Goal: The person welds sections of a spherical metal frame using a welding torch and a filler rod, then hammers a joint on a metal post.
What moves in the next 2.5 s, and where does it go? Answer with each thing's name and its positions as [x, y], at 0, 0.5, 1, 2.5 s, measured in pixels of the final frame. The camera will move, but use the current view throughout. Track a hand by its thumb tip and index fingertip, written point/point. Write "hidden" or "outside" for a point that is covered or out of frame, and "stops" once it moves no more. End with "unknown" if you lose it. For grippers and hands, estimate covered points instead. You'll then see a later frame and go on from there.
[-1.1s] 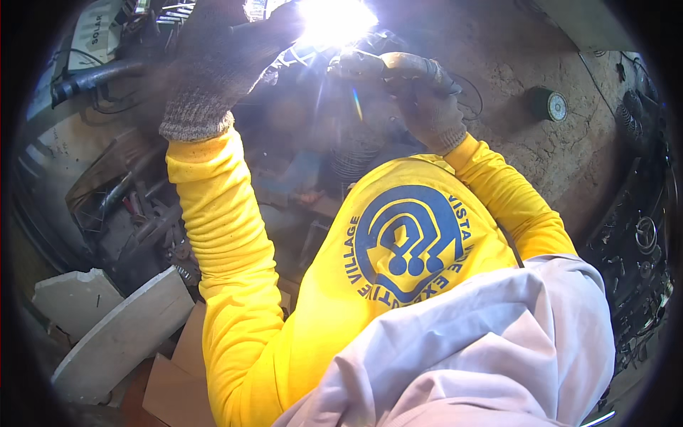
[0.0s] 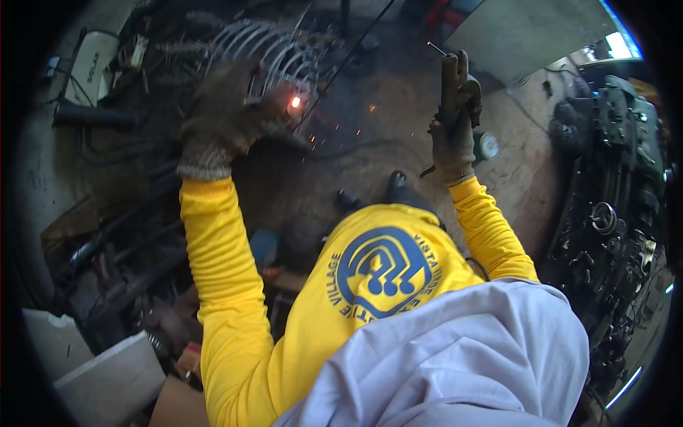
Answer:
welding torch (electrode holder): [455, 88] outside outside outside
thin metal filler rod: [254, 99] [233, 118] [256, 145] hidden
left hand: [276, 90]/[259, 64] [258, 95]/[250, 95] [232, 132]/[226, 139] [291, 270]/[298, 266]
right hand: [434, 121]/[451, 102] outside outside outside

